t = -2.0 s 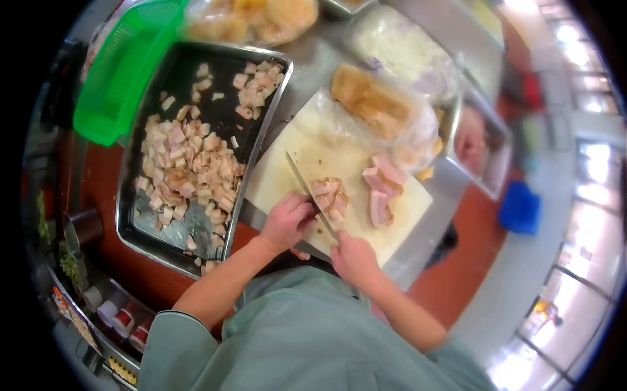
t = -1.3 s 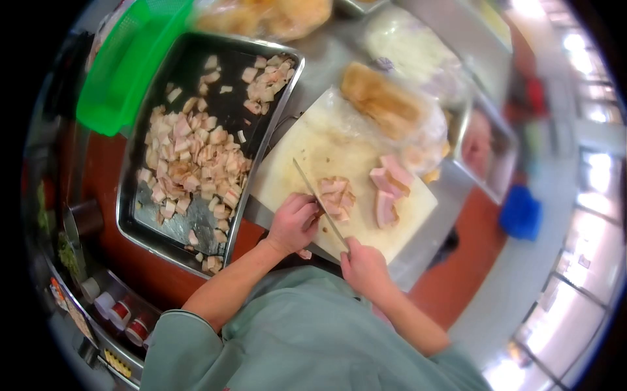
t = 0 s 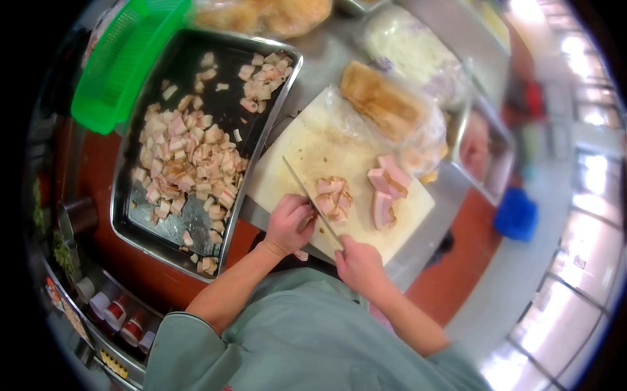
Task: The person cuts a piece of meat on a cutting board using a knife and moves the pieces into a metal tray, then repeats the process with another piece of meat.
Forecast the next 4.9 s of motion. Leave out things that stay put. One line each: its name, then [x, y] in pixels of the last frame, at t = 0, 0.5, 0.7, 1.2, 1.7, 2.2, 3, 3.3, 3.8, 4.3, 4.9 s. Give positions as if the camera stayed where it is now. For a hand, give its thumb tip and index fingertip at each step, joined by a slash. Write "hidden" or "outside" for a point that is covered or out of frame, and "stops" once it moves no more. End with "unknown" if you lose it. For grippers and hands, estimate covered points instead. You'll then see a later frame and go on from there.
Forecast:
cleaver knife: [312, 201] [307, 186] [312, 195] [307, 195] [300, 192] [321, 185] [332, 240] [362, 221] [350, 222] [249, 178] [415, 224]
piece of pork belly: [327, 201] [330, 199] [330, 200] [331, 199] [331, 201] [343, 195] [338, 201] [345, 204] [339, 206] [226, 168] hidden
left hand: [311, 217]/[312, 208] [313, 216]/[313, 208] [313, 216]/[313, 207] [313, 214]/[315, 208] [311, 216]/[312, 206] [312, 206]/[311, 196] [321, 173]/[319, 150] [340, 220]/[346, 182] [349, 220]/[350, 187] [237, 163]/[215, 140] [347, 197]/[348, 182]
right hand: [336, 252]/[341, 243] [329, 233]/[332, 224] [335, 247]/[339, 238] [334, 251]/[338, 243] [327, 239]/[330, 236] [346, 245]/[348, 223] [361, 283]/[361, 270] [355, 272]/[357, 262] [330, 262]/[333, 261] [261, 242]/[258, 235] [389, 265]/[390, 264]

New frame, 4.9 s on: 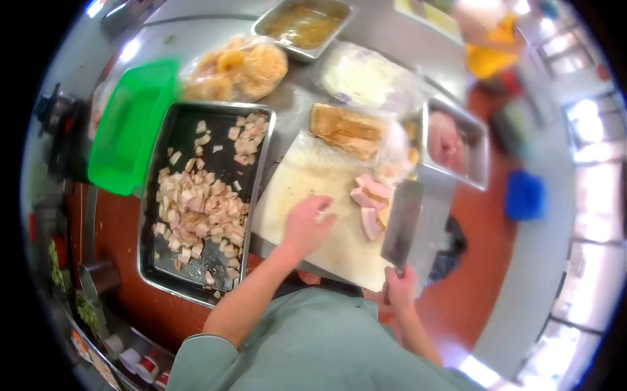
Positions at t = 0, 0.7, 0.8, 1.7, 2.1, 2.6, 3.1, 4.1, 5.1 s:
cleaver knife: [402, 226] [386, 237] [361, 232] [329, 218] [331, 219] [326, 215] [327, 213] [325, 219] [322, 221]
piece of pork belly: [371, 223] [327, 225] [324, 227] [325, 225] [327, 224] stops
left hand: [330, 215]/[329, 203] [329, 242]/[329, 225] [326, 242]/[324, 224] [327, 236]/[328, 218] [326, 237]/[325, 218] [326, 240]/[324, 220] [325, 241]/[322, 223] [324, 241]/[322, 225] [319, 239]/[319, 225]
right hand: [386, 268]/[388, 267] [385, 280]/[386, 278] [372, 273]/[374, 267] [353, 256]/[357, 254] [356, 258]/[358, 252] [353, 254]/[358, 252] [353, 251]/[357, 249] [354, 258]/[357, 254] [348, 259]/[354, 254]

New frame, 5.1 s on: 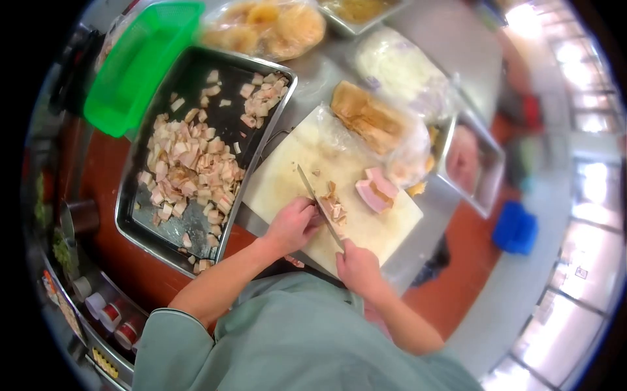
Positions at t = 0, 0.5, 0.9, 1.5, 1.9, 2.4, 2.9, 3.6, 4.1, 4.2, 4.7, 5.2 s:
cleaver knife: [320, 207] [320, 208] [319, 208] [306, 194] [312, 204] [306, 199] [300, 186] [324, 193] [316, 203] [317, 206] [316, 204] [310, 198]
right hand: [338, 254]/[345, 250] [336, 252]/[342, 243] [338, 256]/[343, 247] [325, 240]/[331, 231] [332, 253]/[336, 242] [326, 244]/[332, 236] [318, 231]/[323, 215] [337, 240]/[341, 229] [337, 251]/[341, 242] [338, 253]/[340, 244] [336, 248]/[340, 225] [329, 244]/[333, 230]

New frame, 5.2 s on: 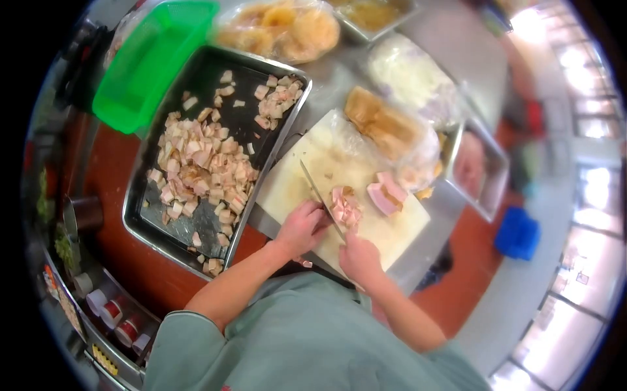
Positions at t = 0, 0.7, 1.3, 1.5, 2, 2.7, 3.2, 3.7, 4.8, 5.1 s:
cleaver knife: [322, 199] [321, 190] [323, 204] [321, 207] [322, 210] [320, 211] [308, 194] [320, 208] [324, 198] [327, 205]
piece of pork belly: [341, 210] [342, 207] [341, 212] [339, 210] [337, 210] [337, 211] [339, 207] [339, 211] [347, 206] [353, 205]
left hand: [322, 228]/[324, 217] [323, 229]/[323, 220] [322, 229]/[323, 219] [322, 228]/[323, 218] [321, 227]/[321, 219] [321, 228]/[320, 219] [323, 226]/[320, 219] [322, 227]/[320, 218] [311, 221]/[310, 211] [325, 217]/[327, 204]
right hand: [340, 245]/[344, 232] [340, 231]/[344, 216] [344, 252]/[347, 245] [342, 252]/[346, 246] [345, 255]/[345, 243] [343, 255]/[346, 249] [331, 234]/[335, 222] [344, 253]/[347, 248] [352, 249]/[352, 233] [355, 252]/[356, 245]

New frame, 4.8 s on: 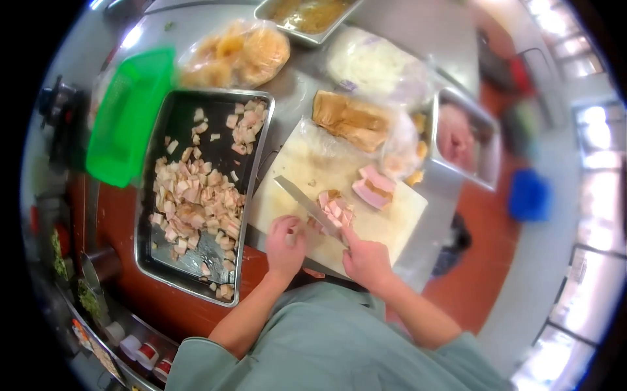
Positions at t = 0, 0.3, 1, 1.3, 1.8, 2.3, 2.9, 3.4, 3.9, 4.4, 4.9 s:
cleaver knife: [309, 207] [313, 213] [360, 257] [376, 252] [336, 238] [250, 210] [365, 219] [371, 233] [404, 246] [384, 236] [352, 197]
piece of pork belly: [333, 210] [338, 208] [337, 216] [343, 218] [331, 221] [232, 199] hidden hidden hidden hidden hidden
piece of pork belly: [370, 193] [370, 193] [370, 193] [370, 193] [370, 193] [370, 193] [370, 193] [370, 193] [371, 193] [328, 214] hidden
left hand: [301, 232]/[297, 223] [305, 225]/[302, 213] [325, 206]/[316, 181] [349, 228]/[346, 198] [340, 235]/[338, 209] [234, 197]/[221, 182] [300, 195]/[303, 187] [298, 201]/[300, 193] [359, 197]/[366, 181] [325, 222]/[316, 215] [335, 220]/[335, 216]
right hand: [347, 251]/[344, 235] [350, 254]/[349, 246] [386, 291]/[385, 282] [364, 290]/[364, 288] [318, 275]/[321, 273] [261, 263]/[264, 260] [361, 268]/[362, 262] [373, 281]/[372, 277] [396, 288]/[396, 287] [387, 277]/[388, 273] [366, 244]/[369, 232]

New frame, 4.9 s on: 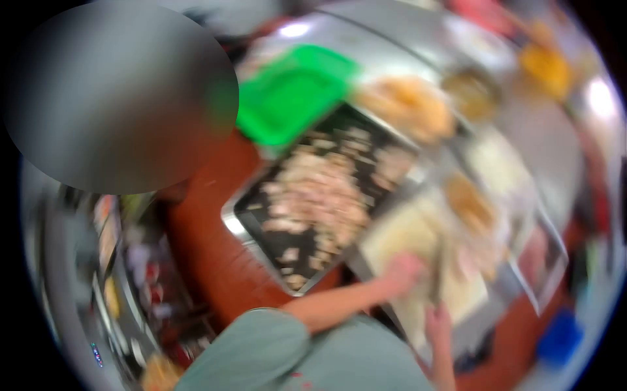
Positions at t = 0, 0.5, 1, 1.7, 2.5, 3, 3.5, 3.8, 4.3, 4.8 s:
cleaver knife: [438, 271] hidden hidden hidden [434, 279] [425, 275] [423, 261] [414, 252] [419, 266] [414, 266]
left hand: [418, 280]/[420, 277] [415, 292]/[413, 284] [336, 325]/[334, 317] [342, 346]/[344, 335] [390, 311]/[393, 296] [410, 292]/[418, 284] stops
right hand: [426, 311]/[432, 304] [369, 293]/[370, 278] [315, 313]/[314, 296] [431, 304]/[437, 288] [431, 315]/[434, 319] [431, 313]/[435, 308] [429, 301]/[433, 297] [423, 294]/[427, 290] [426, 306]/[430, 301] [421, 305]/[425, 298]

